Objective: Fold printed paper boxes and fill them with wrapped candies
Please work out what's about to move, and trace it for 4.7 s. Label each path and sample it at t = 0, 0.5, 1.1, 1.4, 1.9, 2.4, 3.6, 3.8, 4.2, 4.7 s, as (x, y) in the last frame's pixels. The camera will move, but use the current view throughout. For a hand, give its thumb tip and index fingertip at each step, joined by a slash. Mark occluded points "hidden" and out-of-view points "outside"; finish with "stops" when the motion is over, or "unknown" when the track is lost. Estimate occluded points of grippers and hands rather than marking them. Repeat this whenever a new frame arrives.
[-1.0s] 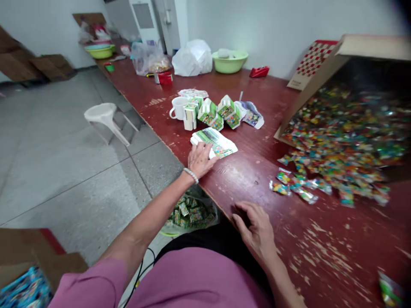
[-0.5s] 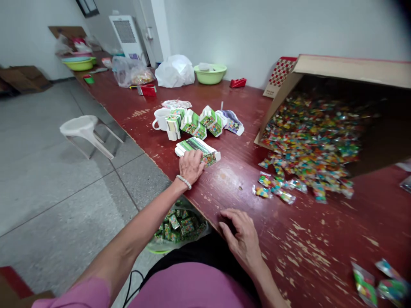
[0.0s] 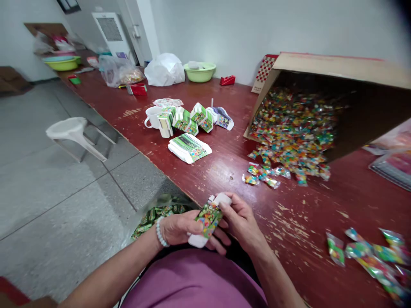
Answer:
green printed paper box: (209, 220) (208, 233) (215, 212) (213, 216) (214, 218) (212, 231) (209, 226) (206, 227) (206, 226) (183, 239)
wrapped colorful candy packet: (250, 180) (250, 180) (250, 180) (250, 180) (250, 180) (250, 180) (250, 180) (250, 180) (250, 180) (237, 191)
left hand: (204, 232)/(225, 230) (212, 254)/(225, 249) (225, 226)/(226, 226) (226, 222)/(222, 216) (215, 216)/(211, 197) (215, 218)/(215, 218) (212, 201)/(226, 207) (211, 202)/(224, 206) (211, 202)/(218, 200) (183, 235)/(187, 220)
right hand: (220, 203)/(215, 201) (215, 239)/(216, 196) (221, 210)/(218, 205) (222, 208)/(220, 201) (227, 208)/(223, 202) (222, 215)/(222, 215) (219, 209)/(220, 212) (218, 212)/(217, 216) (220, 210)/(213, 204) (241, 189)/(236, 184)

